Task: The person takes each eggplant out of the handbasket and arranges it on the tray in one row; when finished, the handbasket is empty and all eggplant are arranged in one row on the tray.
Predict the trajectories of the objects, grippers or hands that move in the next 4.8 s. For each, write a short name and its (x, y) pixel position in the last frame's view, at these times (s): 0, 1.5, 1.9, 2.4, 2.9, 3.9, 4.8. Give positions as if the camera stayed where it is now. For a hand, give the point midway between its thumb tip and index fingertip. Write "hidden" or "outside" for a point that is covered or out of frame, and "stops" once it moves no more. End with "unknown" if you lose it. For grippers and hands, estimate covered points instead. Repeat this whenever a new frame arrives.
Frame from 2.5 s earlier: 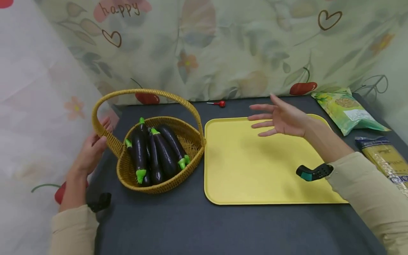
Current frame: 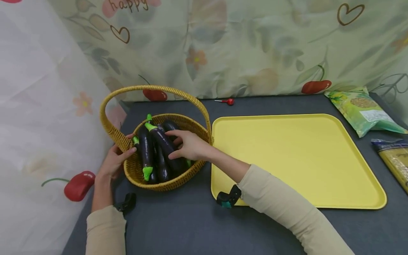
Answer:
short eggplant with green stem: (166, 147) (241, 159) (232, 148) (222, 148) (219, 150) stops
right hand: (169, 144) (240, 152) (232, 142) (221, 143) (221, 142) (203, 149) (182, 124)

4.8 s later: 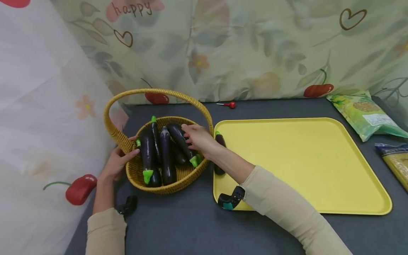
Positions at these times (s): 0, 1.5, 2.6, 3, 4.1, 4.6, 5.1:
dark eggplant with green stem: (181, 142) (174, 139) (203, 167) (232, 177) (233, 151) stops
right hand: (184, 127) (178, 132) (206, 159) (231, 167) (233, 142) (237, 139) (224, 147)

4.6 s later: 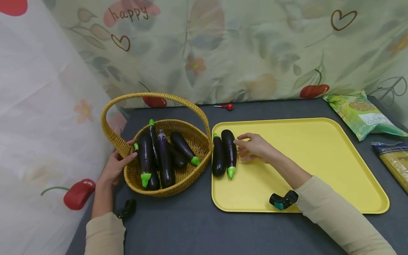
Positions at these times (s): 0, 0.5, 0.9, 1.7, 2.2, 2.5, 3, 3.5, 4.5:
right hand: (235, 140) (221, 147) (195, 152) (173, 136) (167, 134) (165, 138) (162, 143) (157, 144) (164, 130)

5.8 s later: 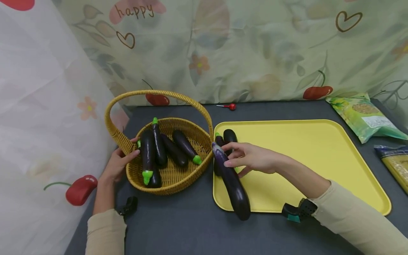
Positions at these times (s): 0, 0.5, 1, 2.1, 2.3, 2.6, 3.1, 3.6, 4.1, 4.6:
long eggplant with purple stem: (232, 183) (251, 169) (249, 157) (245, 152) stops
right hand: (222, 155) (243, 146) (245, 138) stops

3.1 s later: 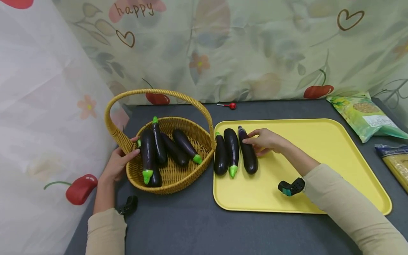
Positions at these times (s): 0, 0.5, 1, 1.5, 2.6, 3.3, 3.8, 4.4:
right hand: (244, 138) (244, 138) (244, 139) (245, 137) (199, 146) (182, 131) (185, 134) (182, 140)

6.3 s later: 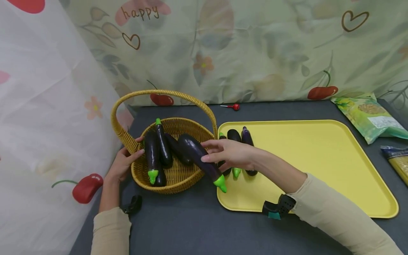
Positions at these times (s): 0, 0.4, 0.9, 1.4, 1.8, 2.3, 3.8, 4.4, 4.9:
plump eggplant with green stem: (200, 158) (227, 165) (256, 153) (263, 148) stops
right hand: (202, 151) (226, 156) (255, 147) (263, 140) (261, 141) (262, 141) (263, 131) (232, 143) (192, 152)

